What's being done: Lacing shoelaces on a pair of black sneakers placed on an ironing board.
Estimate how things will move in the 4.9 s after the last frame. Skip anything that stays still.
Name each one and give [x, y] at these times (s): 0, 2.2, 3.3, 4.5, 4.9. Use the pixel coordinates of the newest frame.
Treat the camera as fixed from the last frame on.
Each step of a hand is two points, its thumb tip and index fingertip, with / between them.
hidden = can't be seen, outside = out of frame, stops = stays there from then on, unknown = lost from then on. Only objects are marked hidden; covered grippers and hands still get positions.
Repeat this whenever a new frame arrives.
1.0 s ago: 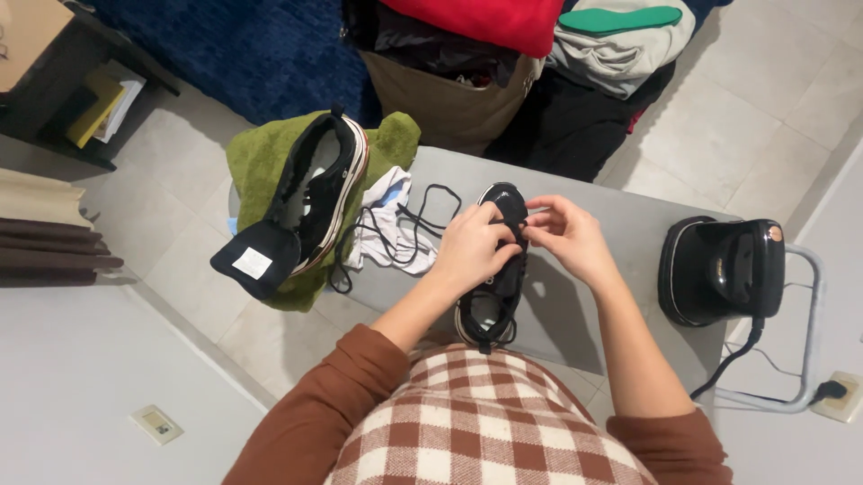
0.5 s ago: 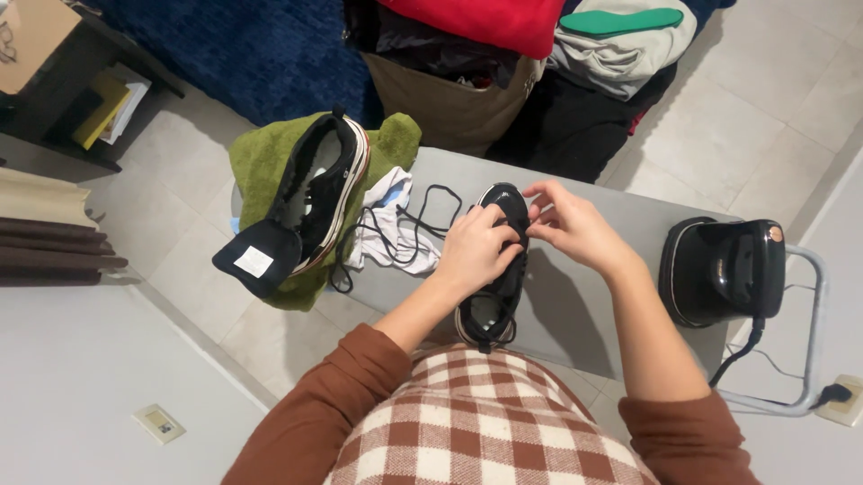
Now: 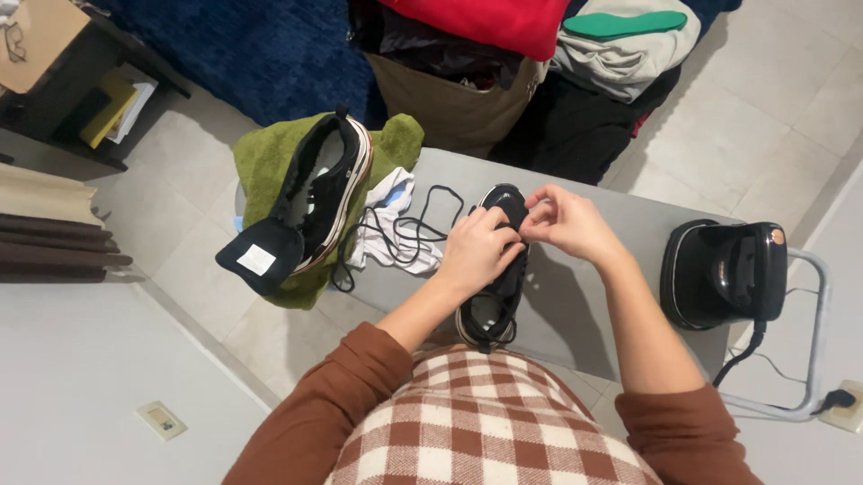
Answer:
black shoelace: [520, 234] [573, 274] [497, 253] stops
left hand: [520, 249]/[515, 244] [506, 264]/[487, 249] [487, 253]/[486, 254] [494, 259]/[491, 251] [484, 240]/[477, 230]
right hand: [527, 233]/[530, 208] [807, 259]/[803, 247] [505, 255]/[503, 246] [505, 258]/[503, 241] [501, 270]/[498, 244]

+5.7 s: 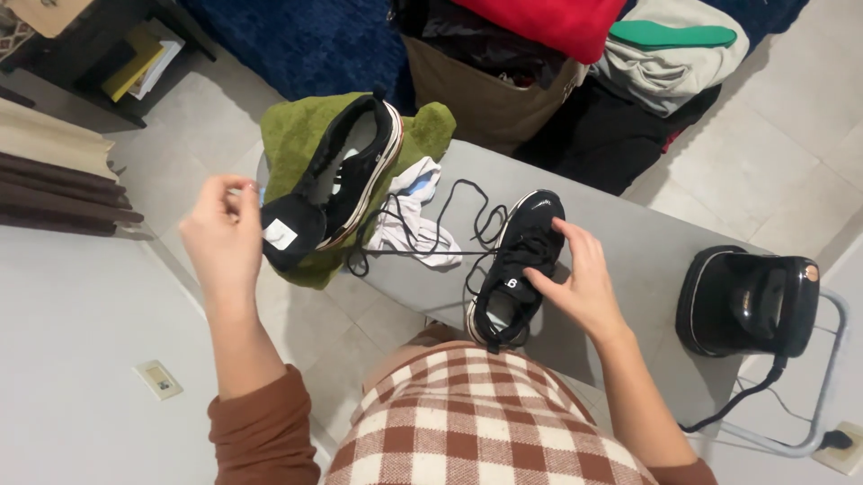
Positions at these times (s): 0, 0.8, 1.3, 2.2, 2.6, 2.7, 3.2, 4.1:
black shoelace: [458, 252] [526, 251] [501, 236] [525, 248] [544, 245] [551, 244] stops
left hand: [256, 190]/[254, 191] [510, 243]/[507, 239] [452, 195]/[457, 200] [508, 202]/[515, 154] [528, 257]/[524, 238] [544, 264]/[537, 257] [548, 263]/[546, 259] [548, 267]/[540, 267]
right hand: [530, 274]/[558, 220] [537, 270]/[555, 229] [538, 269]/[558, 227] [571, 259]/[561, 252] [565, 257]/[565, 250] [564, 257]/[564, 250] [565, 258]/[562, 254] [560, 264]/[557, 258]

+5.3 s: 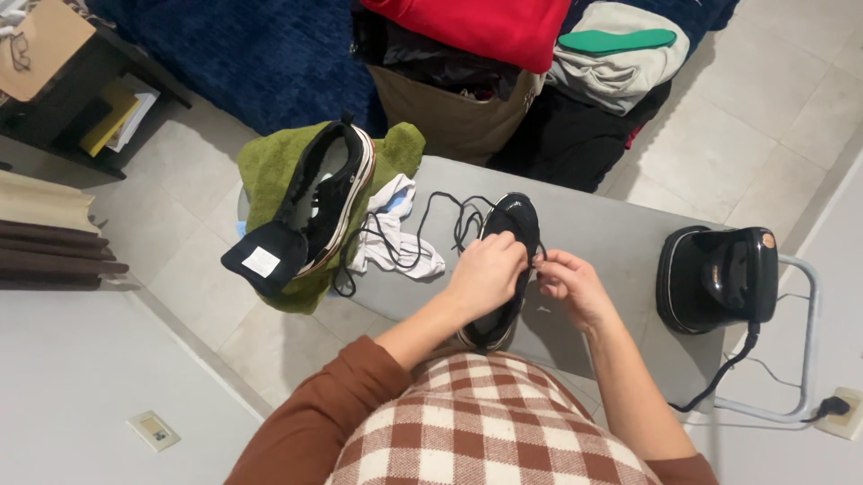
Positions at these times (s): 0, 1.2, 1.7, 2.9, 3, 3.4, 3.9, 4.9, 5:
black shoelace: [534, 251] [511, 261] [545, 277] [489, 263] [488, 263] [484, 260] [479, 262] [497, 257] [497, 256]
left hand: [523, 265]/[520, 262] [464, 318]/[464, 341] [508, 255]/[500, 252] [486, 272]/[477, 264] [486, 272]/[477, 264] [483, 265]/[478, 264] [444, 219]/[450, 222] [486, 263]/[483, 260] [485, 262]/[481, 261]
right hand: [542, 264]/[538, 262] [551, 242]/[540, 240] [616, 214]/[611, 210] [495, 264]/[494, 255] [494, 265]/[492, 256] [490, 269]/[488, 256] [496, 274]/[497, 242] [506, 283]/[522, 235] [507, 283]/[523, 235]

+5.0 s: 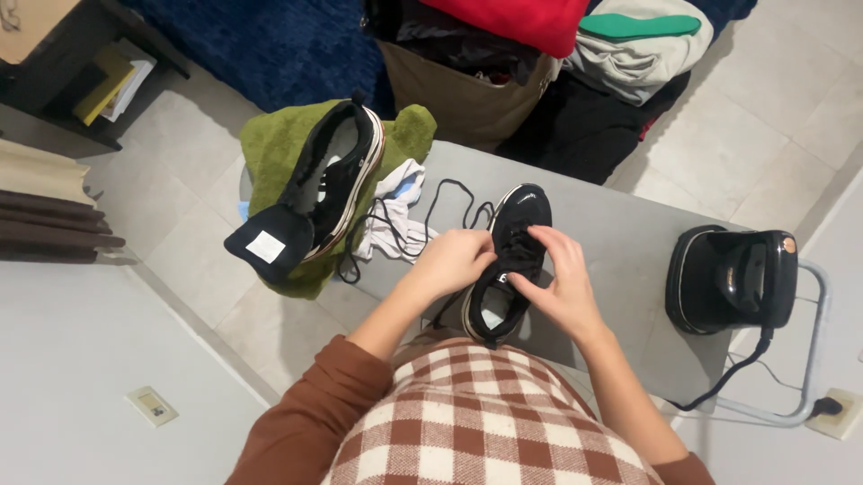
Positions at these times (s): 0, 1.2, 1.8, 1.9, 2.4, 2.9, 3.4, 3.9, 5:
black shoelace: [504, 251] [504, 231] [522, 241] [533, 238] [529, 232] [530, 232] [531, 234] [537, 242] [552, 279]
left hand: [492, 257]/[487, 254] [450, 189]/[448, 159] [497, 233]/[488, 222] [525, 256]/[509, 252] [534, 274]/[526, 268] [532, 271]/[528, 268] [535, 272]/[528, 271] [537, 270]/[526, 266] [512, 233]/[513, 225]
right hand: [514, 279]/[533, 231] [563, 255]/[555, 251] [555, 259]/[551, 247] [553, 258]/[551, 244] [549, 254]/[558, 234] [553, 256]/[563, 235] [548, 258]/[558, 235] [549, 260]/[558, 233] [636, 287]/[610, 284]

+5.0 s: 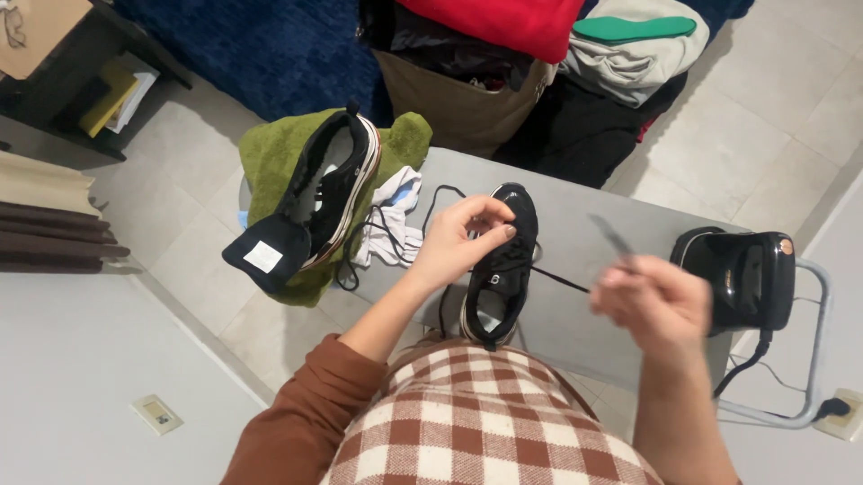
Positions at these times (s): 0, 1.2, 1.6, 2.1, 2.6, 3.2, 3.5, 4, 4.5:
black shoelace: [550, 275] [497, 258] [493, 259] [489, 258] [484, 257] [458, 262] [465, 265] [479, 253] [487, 239]
left hand: [510, 230]/[510, 222] [487, 272]/[478, 262] [483, 270]/[478, 265] [482, 269]/[477, 263] [482, 266]/[478, 260] [379, 227]/[375, 234] [394, 270]/[397, 263] [472, 257]/[467, 250] [485, 220]/[505, 192]
right hand: [634, 281]/[608, 278] [504, 262]/[509, 254] [501, 261]/[504, 254] [499, 258]/[504, 253] [493, 262]/[498, 256] [503, 278]/[508, 227] [504, 276]/[514, 226] [507, 276]/[516, 229] [498, 262]/[486, 238]

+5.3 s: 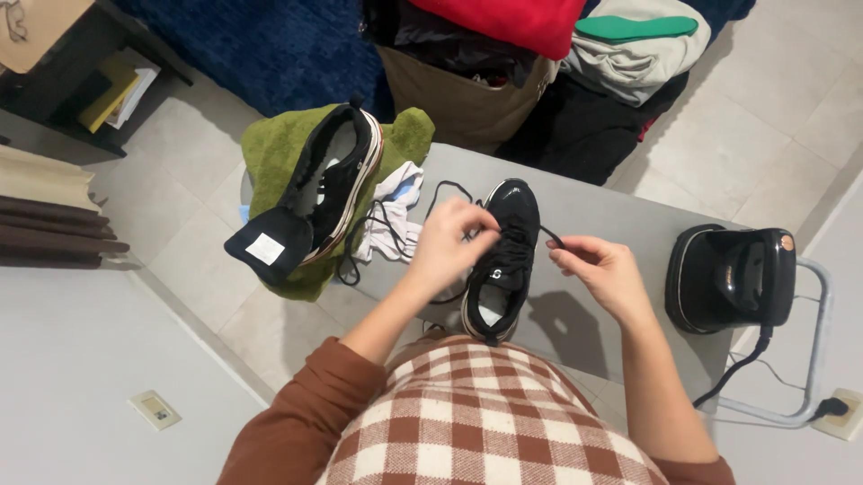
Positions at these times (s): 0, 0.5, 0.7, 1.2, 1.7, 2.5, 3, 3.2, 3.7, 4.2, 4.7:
black shoelace: [519, 236] [526, 234] [526, 234] [526, 234] [525, 243] [560, 272] [511, 255] [510, 257] [507, 257] [508, 255] [521, 259]
left hand: [493, 237]/[492, 221] [520, 271]/[516, 267] [519, 268]/[516, 265] [519, 267]/[516, 265] [521, 272]/[513, 270] [488, 265]/[477, 250] [478, 271]/[474, 249] [477, 272]/[471, 256] [473, 263]/[473, 262] stops
right hand: [558, 255]/[555, 246] [540, 253]/[541, 234] [538, 255]/[539, 235] [537, 255]/[534, 235] [533, 266]/[532, 235] [709, 270]/[680, 270] [520, 285]/[541, 258] [524, 283]/[541, 261] [536, 272]/[541, 272] [535, 271]/[543, 271] [564, 238]/[562, 226]

